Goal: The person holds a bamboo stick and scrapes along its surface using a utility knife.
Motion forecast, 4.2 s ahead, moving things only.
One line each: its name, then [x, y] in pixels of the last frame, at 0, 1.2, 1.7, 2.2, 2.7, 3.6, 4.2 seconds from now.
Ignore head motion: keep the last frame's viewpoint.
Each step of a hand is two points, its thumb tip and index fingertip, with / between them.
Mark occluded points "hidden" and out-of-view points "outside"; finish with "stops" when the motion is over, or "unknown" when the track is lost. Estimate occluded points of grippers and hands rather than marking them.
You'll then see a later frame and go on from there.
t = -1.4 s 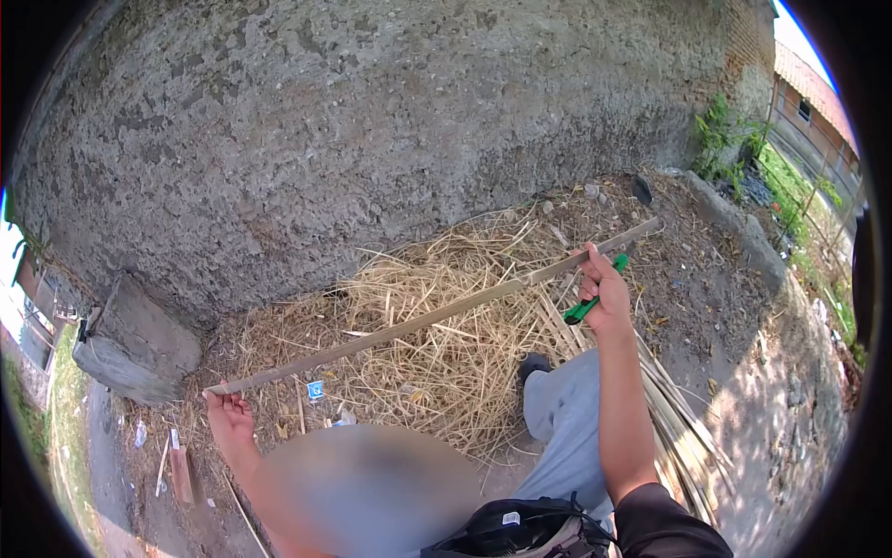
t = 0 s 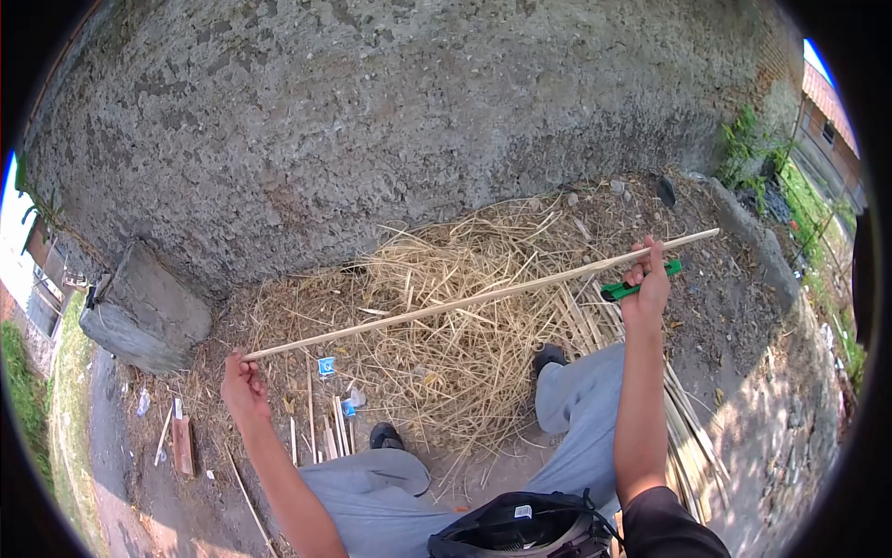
long flat bamboo stick: [481, 299] [484, 304] [480, 283] [494, 300] [493, 305] [450, 345] [441, 345]
green utility knife: [643, 280] [633, 285] [638, 285] [628, 287] [617, 286] [562, 305] [555, 302]
left hand: [234, 350]/[241, 368] [225, 350]/[232, 366] [243, 355]/[233, 351] [253, 354]/[242, 352] [277, 353]/[267, 348] [412, 370]/[406, 364] [404, 368]/[397, 361]
right hand: [661, 243]/[647, 240] [654, 251]/[642, 255] [661, 257]/[649, 257] [650, 254]/[638, 258] [639, 253]/[626, 258] [579, 268]/[561, 275] [556, 272]/[544, 274]

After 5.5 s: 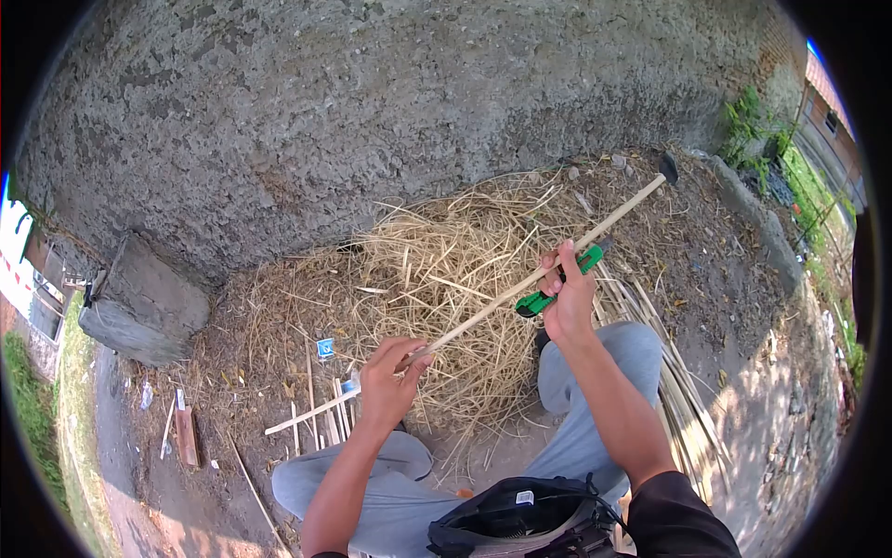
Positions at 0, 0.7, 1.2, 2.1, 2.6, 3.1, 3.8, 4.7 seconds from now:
long flat bamboo stick: [468, 322] [469, 311] [455, 315] [424, 321] [428, 334] [429, 352] [438, 366] [449, 367]
green utility knife: [560, 282] [554, 284] [543, 290] [511, 285] [482, 289] [469, 330] [471, 345] [493, 343]
left hand: [426, 356]/[423, 344] [391, 342]/[364, 318] [420, 345]/[414, 334] [416, 363]/[433, 369] [427, 341]/[436, 349] [420, 356]/[440, 361] [430, 366]/[446, 382] [449, 370]/[453, 390]
right hand: [569, 242]/[557, 257] [566, 247]/[556, 257] [543, 252]/[540, 263] [512, 290]/[498, 281] [486, 305]/[483, 281] [468, 333]/[462, 312] [470, 352]/[479, 341] [482, 340]/[487, 342]

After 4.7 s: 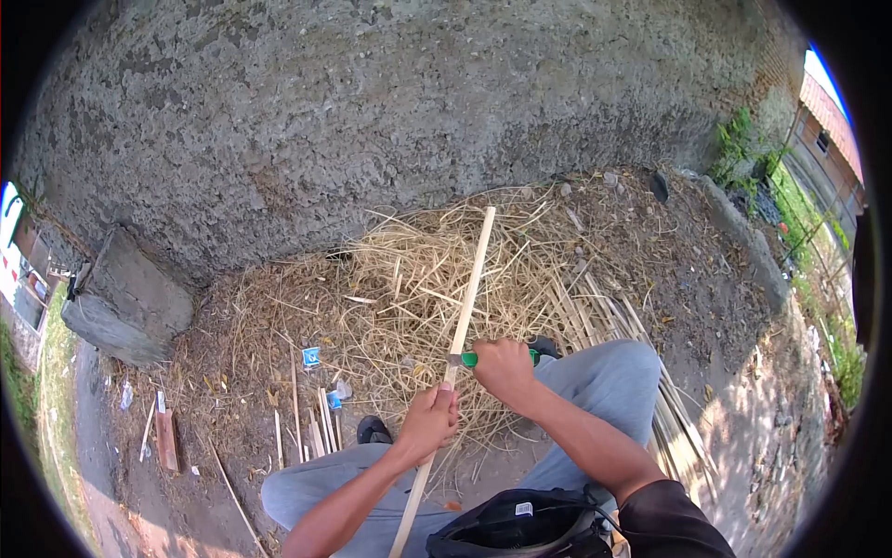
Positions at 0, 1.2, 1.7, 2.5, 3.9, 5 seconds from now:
long flat bamboo stick: [449, 382] [458, 428] [459, 434] [435, 385] [433, 418] [447, 393]
green utility knife: [491, 359] [542, 303] [559, 305] [479, 366] [556, 273] [483, 373]
left hand: [448, 385]/[452, 406] [455, 441]/[454, 460] [452, 443]/[449, 463] [435, 390]/[438, 397] [429, 436]/[428, 445] [450, 407]/[461, 415]
right hand: [479, 355]/[485, 357] [534, 304]/[535, 305] [548, 304]/[550, 304] [474, 367]/[472, 363] [546, 271]/[546, 270] [482, 375]/[479, 368]

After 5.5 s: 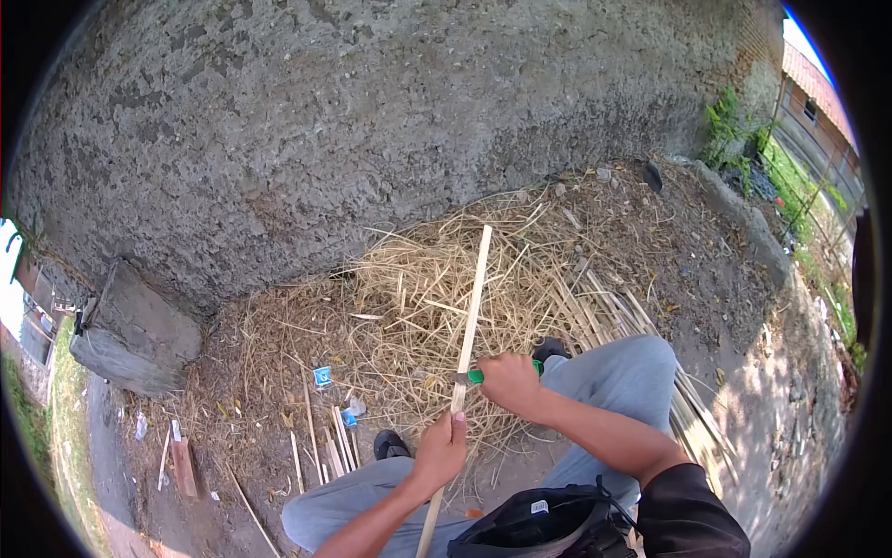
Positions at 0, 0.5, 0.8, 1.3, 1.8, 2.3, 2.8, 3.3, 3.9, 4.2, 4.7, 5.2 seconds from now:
long flat bamboo stick: [459, 398] [463, 417] [448, 422] [436, 423] [447, 405] [470, 420] [494, 432] [463, 409] [444, 393] [443, 397] [459, 412] [463, 426]
green utility knife: [495, 372] [507, 325] [497, 316] [550, 275] [539, 279] [536, 290] [575, 271] [515, 310] [476, 374] [477, 376] [496, 344] [511, 301]
left hand: [463, 416]/[459, 431] [469, 434]/[460, 450] [455, 441]/[449, 454] [442, 442]/[442, 459] [446, 424]/[458, 436] [468, 441]/[471, 447] [491, 470]/[488, 474] [452, 426]/[467, 428] [438, 397]/[447, 417] [438, 400]/[446, 419] [453, 414]/[459, 436] [456, 432]/[458, 453]
right hand: [488, 374]/[490, 374] [500, 326]/[503, 329] [492, 314]/[494, 316] [538, 283]/[545, 284] [534, 287]/[540, 284] [532, 292]/[529, 289] [563, 274]/[568, 272] [512, 317]/[510, 311] [476, 380]/[475, 375] [469, 379]/[470, 376] [481, 349]/[486, 350] [503, 304]/[505, 305]

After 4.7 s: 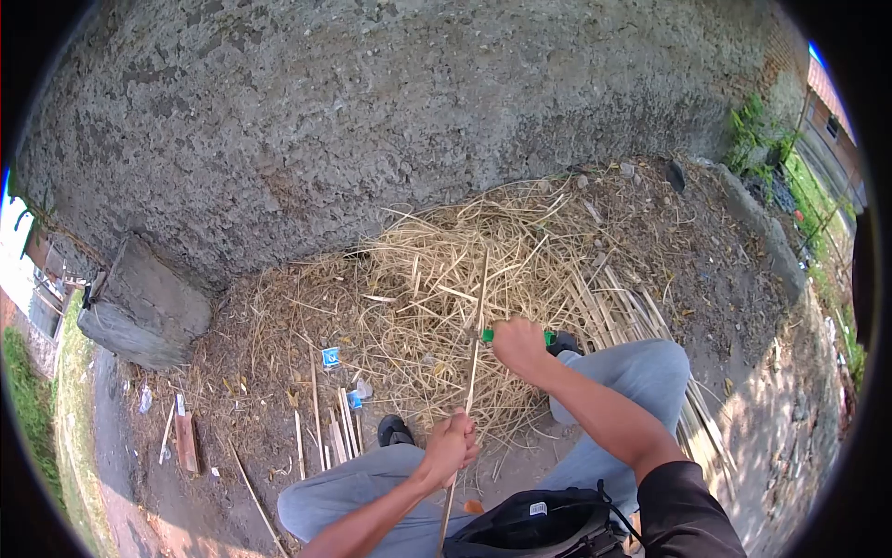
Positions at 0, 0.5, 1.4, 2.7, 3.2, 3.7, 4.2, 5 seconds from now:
long flat bamboo stick: [468, 405] [471, 420] [457, 394] [456, 418] [460, 428] [450, 401] stops
green utility knife: [510, 336] [529, 293] [521, 346] [510, 328] [569, 266] [531, 290] [492, 374] [490, 360]
left hand: [461, 407]/[466, 430] [463, 426]/[464, 448] [451, 406]/[454, 426] [460, 449]/[454, 448] [456, 460]/[449, 458] [451, 430]/[444, 433] [455, 422]/[443, 430] [453, 419]/[445, 423]
right hand: [495, 340]/[499, 342] [520, 295]/[522, 296] [516, 355]/[518, 349] [501, 328]/[504, 329] [556, 268]/[559, 267] [529, 298]/[531, 294] [486, 379]/[485, 373] [479, 362]/[484, 362]

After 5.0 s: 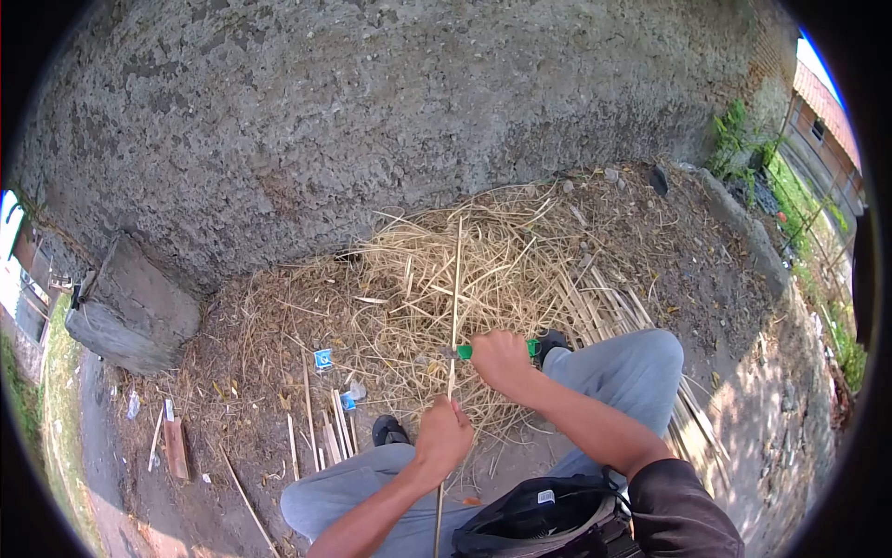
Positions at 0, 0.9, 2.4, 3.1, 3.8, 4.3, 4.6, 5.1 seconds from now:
long flat bamboo stick: [450, 388] [464, 408] [446, 396] [453, 379] [447, 370] [452, 371] [454, 371] [476, 396]
green utility knife: [491, 350] [523, 272] [565, 256] [497, 331] [483, 352] [479, 359] [479, 361] [519, 302]
left hand: [457, 407]/[450, 413] [469, 442]/[460, 441] [450, 428]/[444, 432] [460, 391]/[459, 404] [441, 376]/[452, 395] [445, 377]/[452, 397] [448, 381]/[452, 402] [464, 401]/[469, 429]
right hand: [480, 352]/[484, 352] [516, 273]/[519, 277] [564, 267]/[568, 263] [482, 340]/[490, 327] [478, 356]/[473, 344] [477, 366]/[472, 353] [478, 368]/[481, 361] [508, 313]/[513, 311]

